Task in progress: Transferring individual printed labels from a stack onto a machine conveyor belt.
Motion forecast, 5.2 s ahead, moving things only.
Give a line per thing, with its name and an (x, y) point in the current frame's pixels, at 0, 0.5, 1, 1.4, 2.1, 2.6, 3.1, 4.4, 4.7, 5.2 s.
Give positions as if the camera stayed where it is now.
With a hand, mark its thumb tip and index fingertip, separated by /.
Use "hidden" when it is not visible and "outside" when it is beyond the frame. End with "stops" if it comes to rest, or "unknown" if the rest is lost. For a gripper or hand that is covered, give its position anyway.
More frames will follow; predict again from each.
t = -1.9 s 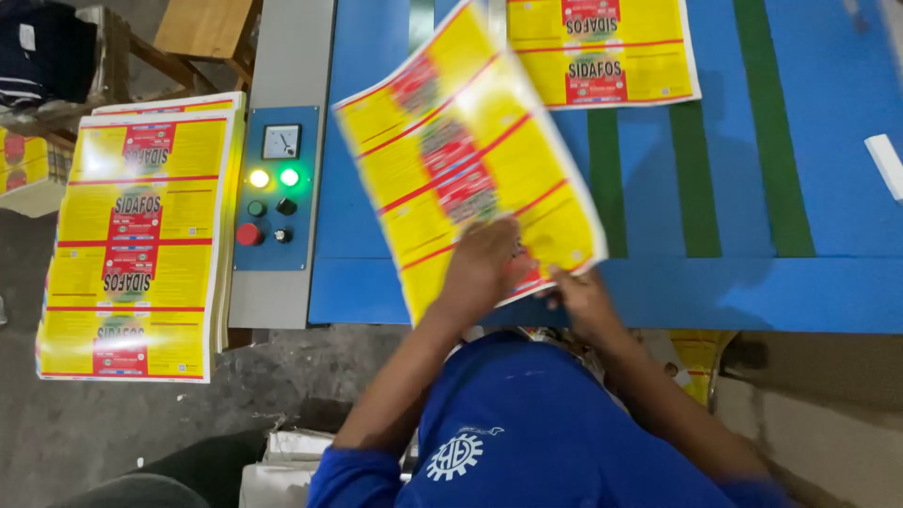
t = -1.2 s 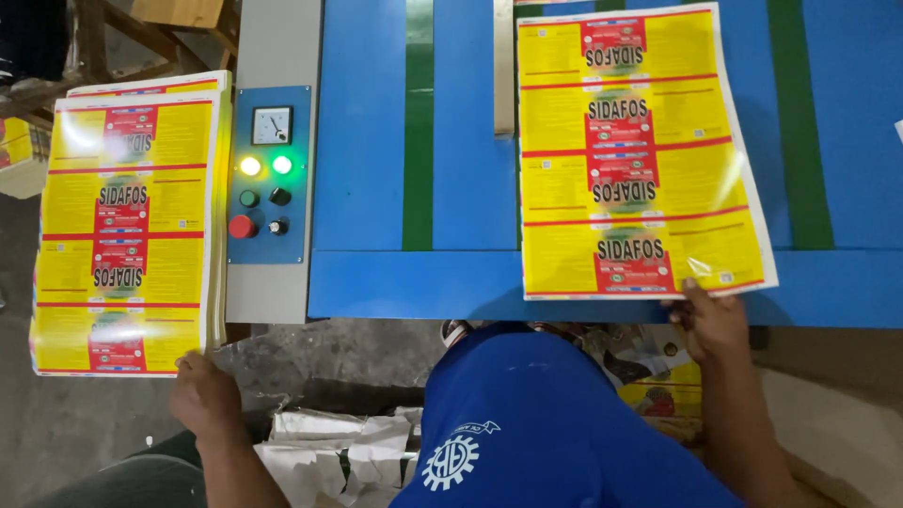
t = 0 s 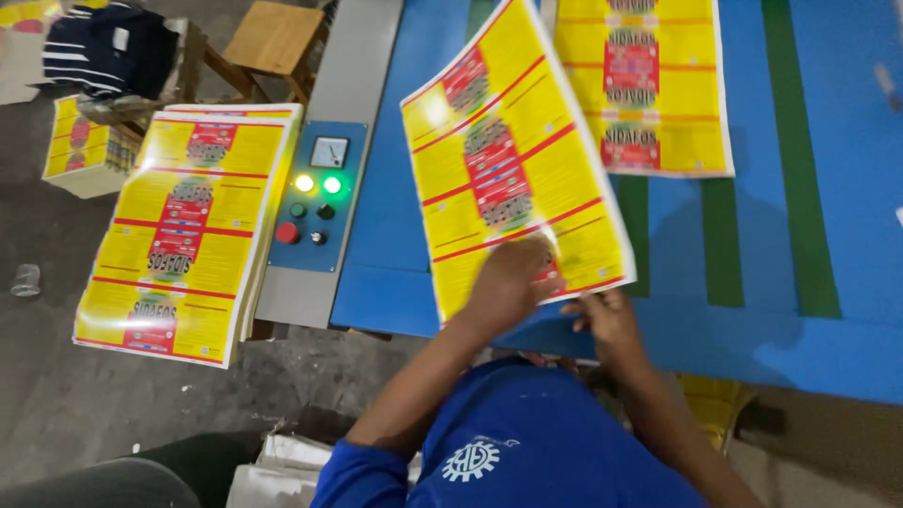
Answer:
yellow and red label sheet: (497, 175) (654, 182) (619, 148) (633, 86) (633, 86) (633, 86) hidden hidden hidden hidden
yellow and red label sheet: (181, 227) (181, 227) (176, 215) (192, 223) (482, 182) (622, 207) (615, 163) (614, 52) (614, 52) hidden
yellow and red label sheet: hidden hidden hidden (178, 220) (178, 220) (178, 220) (159, 212) (601, 187) (638, 205) (625, 147)
left hand: (550, 284)/(546, 247) (247, 328)/(221, 326) (219, 344)/(216, 358) (209, 312)/(202, 328) (593, 275)/(583, 252) (253, 307)/(202, 309) (216, 323)/(208, 328) (291, 263)/(284, 257) (234, 328)/(198, 324) (216, 330)/(208, 329)
right hand: (581, 292)/(572, 287) (719, 352)/(716, 338) (687, 307)/(683, 299) (687, 260)/(683, 252) (544, 294)/(547, 274) (704, 355)/(702, 350) (680, 290)/(681, 279) (671, 324)/(669, 317) (705, 350)/(701, 344) (676, 262)/(673, 253)

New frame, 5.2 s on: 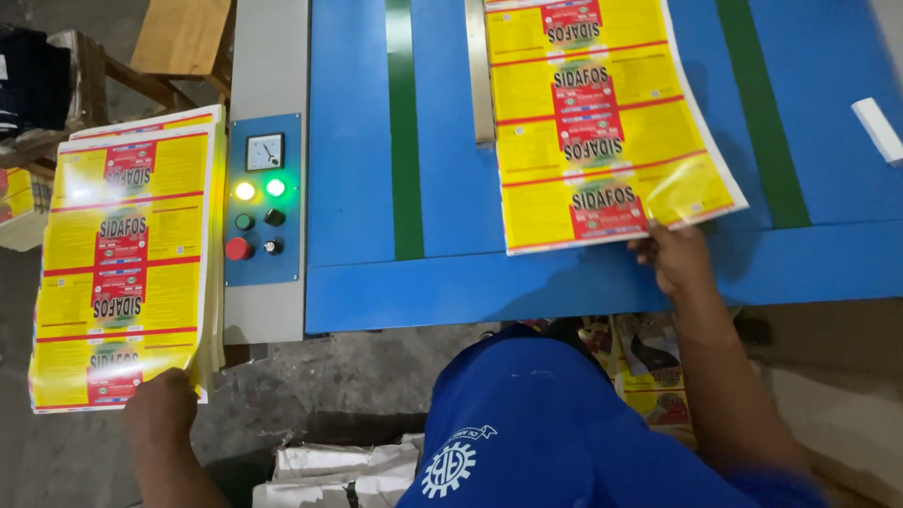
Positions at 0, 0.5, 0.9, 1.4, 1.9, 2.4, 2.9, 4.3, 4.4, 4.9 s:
yellow and red label sheet: (586, 114) (568, 42) (568, 42) (568, 42) hidden hidden hidden hidden hidden hidden
yellow and red label sheet: (121, 265) (146, 257) (384, 228) (582, 172) (581, 149) (564, 45) (564, 45) hidden hidden hidden
yellow and red label sheet: hidden (92, 302) (92, 302) (92, 302) (115, 248) (109, 252) (375, 226) (559, 113) (558, 98) (482, 74)
yellow and red label sheet: hidden hidden hidden hidden hidden (42, 318) (42, 318) (113, 259) (110, 256) (184, 337)
left hand: (194, 370)/(186, 370) (205, 312)/(198, 319) (533, 236)/(523, 234) (221, 335)/(169, 350) (201, 368)/(193, 363) (167, 356)/(167, 355) (521, 250)/(513, 252) (172, 369)/(169, 386) (154, 365)/(154, 379) (467, 274)/(454, 252)
right hand: (649, 219)/(645, 210) (601, 250)/(599, 234) (500, 295)/(502, 276) (677, 297)/(674, 292) (666, 272)/(663, 264) (633, 208)/(633, 196) (499, 287)/(493, 277) (643, 205)/(639, 200) (646, 195)/(639, 194) (479, 304)/(473, 272)

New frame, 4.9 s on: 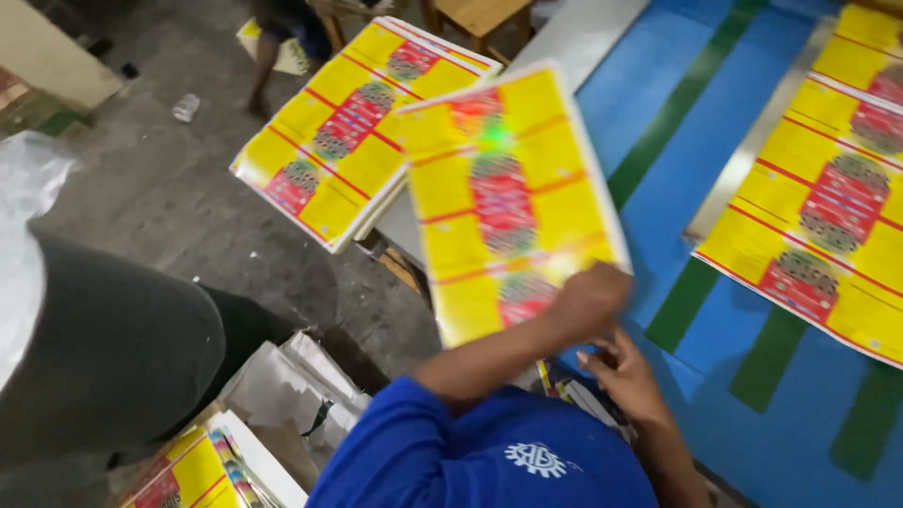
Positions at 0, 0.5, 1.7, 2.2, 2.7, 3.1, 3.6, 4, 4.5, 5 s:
yellow and red label sheet: (502, 206) (691, 254) (902, 174) (902, 174) (902, 174) hidden hidden hidden hidden hidden
yellow and red label sheet: (353, 121) (353, 121) (382, 125) (574, 228) (820, 279) (888, 260) outside stops
yellow and red label sheet: hidden hidden (420, 108) (420, 108) (420, 108) (431, 88) (419, 102) (575, 172) (694, 238) (852, 307)
left hand: (616, 321)/(620, 296) (416, 225)/(417, 223) (369, 219)/(368, 216) (662, 345)/(662, 321) (369, 237)/(337, 225) (333, 231)/(324, 232) (333, 222)/(324, 231) (574, 266)/(576, 263) (526, 239)/(523, 224) (360, 227)/(337, 214)
right hand: (592, 353)/(602, 324) (738, 434)/(741, 420) (829, 377)/(822, 372) (616, 352)/(616, 340) (791, 490)/(789, 484) (803, 483)/(806, 472) (828, 408)/(840, 397) (613, 334)/(615, 314) (716, 393)/(708, 390) outside/(825, 506)

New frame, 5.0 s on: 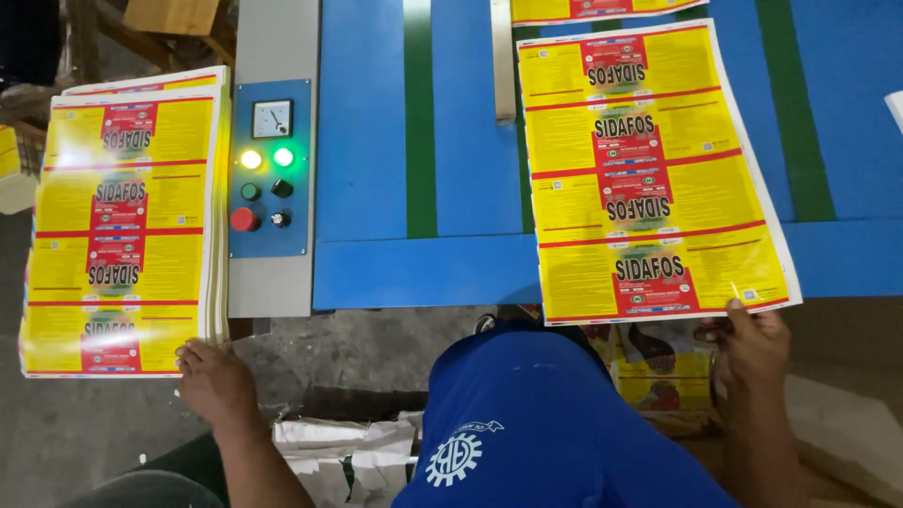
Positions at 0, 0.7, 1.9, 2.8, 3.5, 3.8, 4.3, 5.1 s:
yellow and red label sheet: (629, 167) outside outside outside hidden hidden hidden hidden
yellow and red label sheet: (117, 233) (114, 274) hidden outside outside outside outside hidden
yellow and red label sheet: hidden hidden (133, 227) (165, 246) (459, 185) (599, 169) (611, 160) (601, 29)
yellow and red label sheet: hidden hidden hidden outside outside outside (97, 234) (243, 262)
left hand: (223, 340)/(190, 345) (203, 362)/(202, 371) (217, 344)/(196, 347) (240, 329)/(239, 332) (325, 280)/(324, 270) (220, 355)/(174, 361) (195, 351)/(196, 364) (392, 279)/(387, 285)
right hand: (733, 301)/(731, 291) (714, 244)/(713, 227) unknown

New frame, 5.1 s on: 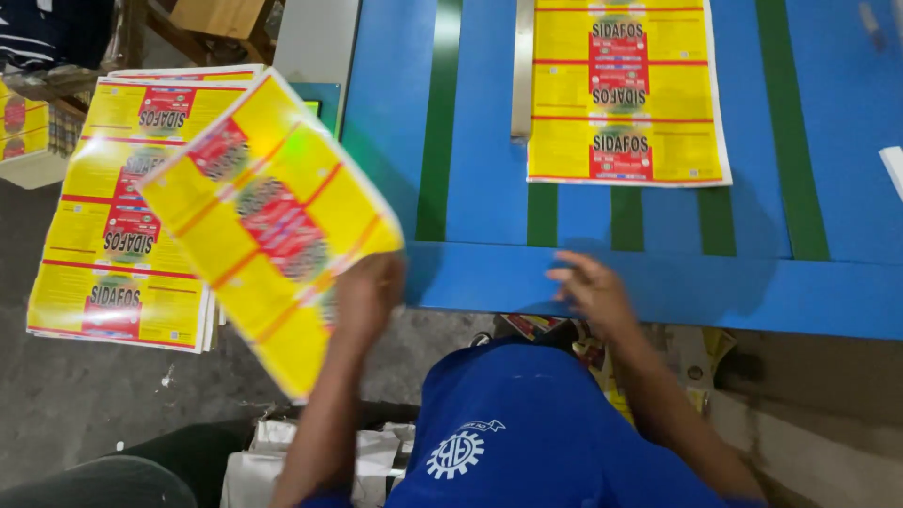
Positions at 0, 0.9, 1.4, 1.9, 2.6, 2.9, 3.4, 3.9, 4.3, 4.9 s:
yellow and red label sheet: (281, 227) (617, 180) (615, 133) (646, 39) (646, 39) (646, 39) (646, 39) (646, 39) (646, 39) hidden
yellow and red label sheet: (130, 212) (130, 212) (147, 199) (228, 223) (544, 194) (644, 205) (640, 151) (594, 82) stops
yellow and red label sheet: hidden hidden hidden (128, 224) (128, 224) (128, 224) (156, 212) (134, 232) (256, 259) (588, 168)
left hand: (393, 279)/(388, 284) (223, 307)/(172, 312) (198, 326)/(196, 342) (332, 291)/(328, 284) (314, 288)/(301, 277) (236, 312)/(183, 317) (228, 326)/(201, 338) (209, 346)/(208, 355) (429, 254)/(425, 252) (257, 293)/(213, 288)
right hand: (561, 276)/(560, 257) (720, 316)/(721, 308) (689, 271)/(687, 263) (612, 260)/(612, 245) (651, 285)/(646, 285) (716, 324)/(713, 317) (693, 272)/(686, 265) (680, 249)/(686, 232) (504, 289)/(501, 266) (664, 297)/(660, 294)

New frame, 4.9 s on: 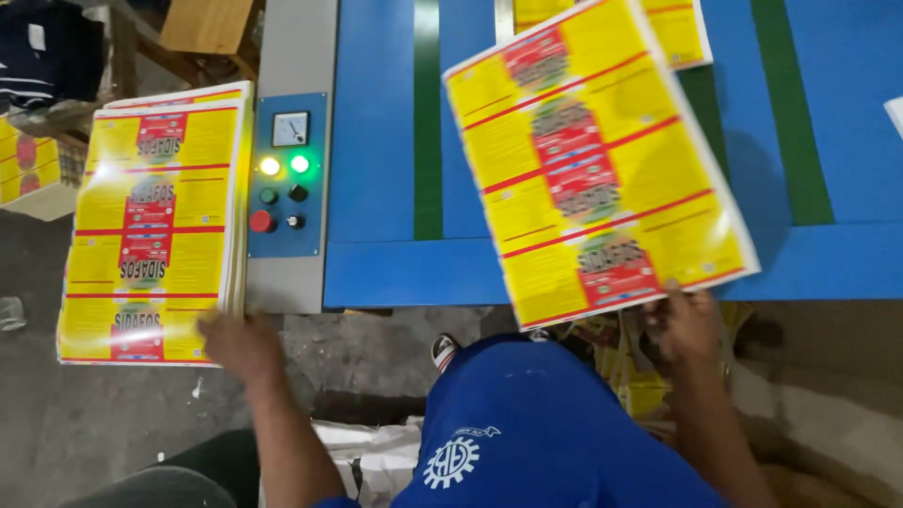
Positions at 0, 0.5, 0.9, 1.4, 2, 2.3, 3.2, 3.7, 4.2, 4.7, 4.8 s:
yellow and red label sheet: (574, 159) (615, 160) (595, 105) (508, 56) (508, 56) (508, 56) (508, 56) hidden hidden hidden hidden
yellow and red label sheet: (147, 230) (147, 240) (149, 259) (296, 273) (514, 185) (615, 160) outside stops
yellow and red label sheet: hidden hidden hidden (120, 266) (120, 266) (120, 266) (135, 245) (346, 235) (605, 147) (599, 125) (596, 116)
left hand: (261, 308)/(218, 307) (228, 357)/(221, 361) (212, 367)/(213, 379) (415, 298)/(412, 296) (280, 319)/(261, 324) (245, 344)/(202, 348) (211, 344)/(212, 349) (488, 268)/(474, 247) (237, 330)/(181, 346) (216, 358)/(208, 363) (210, 361)/(210, 369)
right hand: (668, 280)/(664, 278) (690, 286)/(687, 278) (664, 205)/(658, 202) (500, 315)/(494, 291) (653, 286)/(650, 276) (732, 295)/(729, 286) (676, 197)/(671, 190) (482, 298)/(480, 288) (702, 286)/(704, 277) (682, 249)/(681, 240) (680, 238)/(675, 231)

